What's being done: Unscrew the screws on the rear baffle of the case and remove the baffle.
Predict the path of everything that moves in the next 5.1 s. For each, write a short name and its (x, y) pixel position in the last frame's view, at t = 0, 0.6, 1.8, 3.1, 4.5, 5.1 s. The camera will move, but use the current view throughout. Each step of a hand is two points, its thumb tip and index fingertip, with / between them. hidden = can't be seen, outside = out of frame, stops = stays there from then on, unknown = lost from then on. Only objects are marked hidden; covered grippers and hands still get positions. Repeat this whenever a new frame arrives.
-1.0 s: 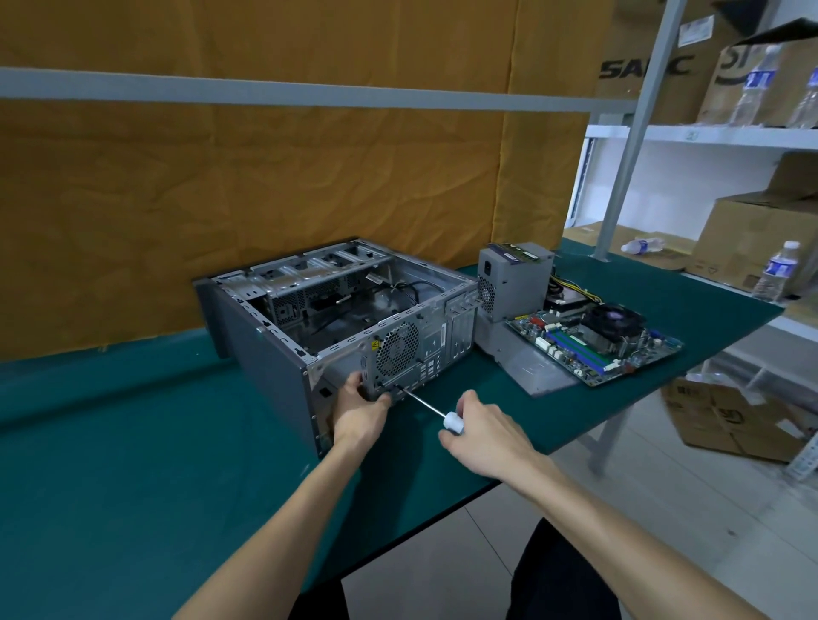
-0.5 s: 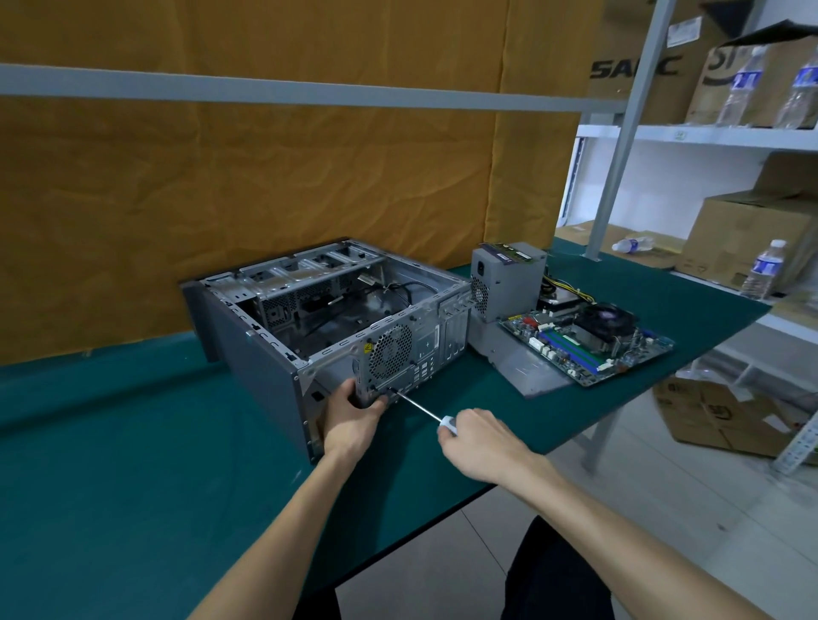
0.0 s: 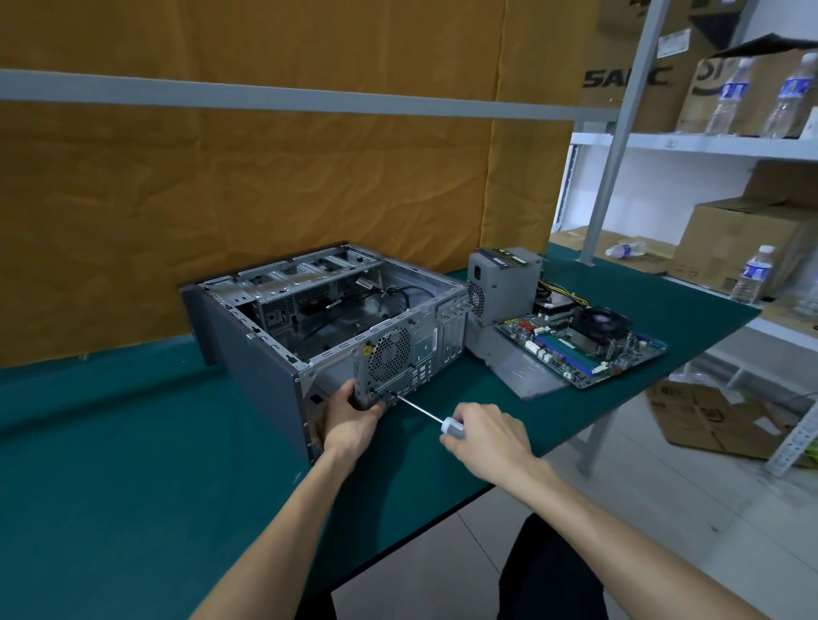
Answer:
white-handled screwdriver: (440, 421) (521, 354) (540, 360) stops
small black baffle: (366, 399) (372, 395) (372, 400) (368, 400) (474, 380) (485, 316)
left hand: (383, 404)/(379, 388) (392, 390)/(372, 388) (381, 412)/(374, 390) (376, 413)/(366, 406) (456, 366)/(442, 368) (434, 304)/(434, 295)
right hand: (443, 429)/(460, 429) (519, 362)/(528, 356) (386, 392)/(387, 397) (505, 358)/(505, 363) (464, 341)/(464, 350) (486, 334)/(487, 333)

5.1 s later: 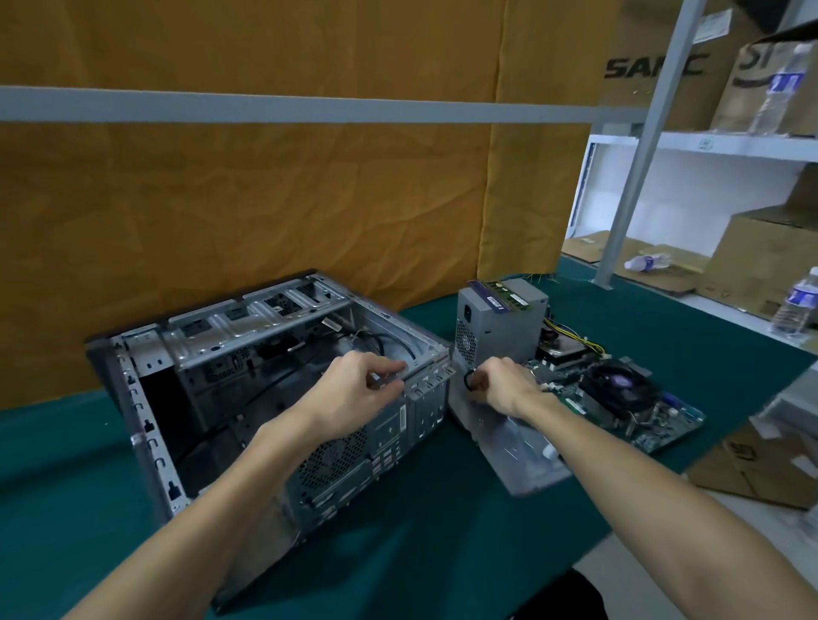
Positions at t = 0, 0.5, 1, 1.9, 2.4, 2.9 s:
open gray computer case: (281, 409) (284, 414) (320, 435) (345, 476) (342, 477) (349, 469)
left hand: (399, 377)/(402, 360) (392, 376)/(402, 360) (248, 430)/(239, 404) (499, 482)/(462, 490) (522, 541)/(451, 482) (361, 468)/(342, 453)
right hand: (475, 395)/(477, 392) (402, 334)/(414, 335) (441, 378)/(446, 349) (520, 480)/(512, 416) (527, 552)/(514, 431) (514, 430)/(509, 436)

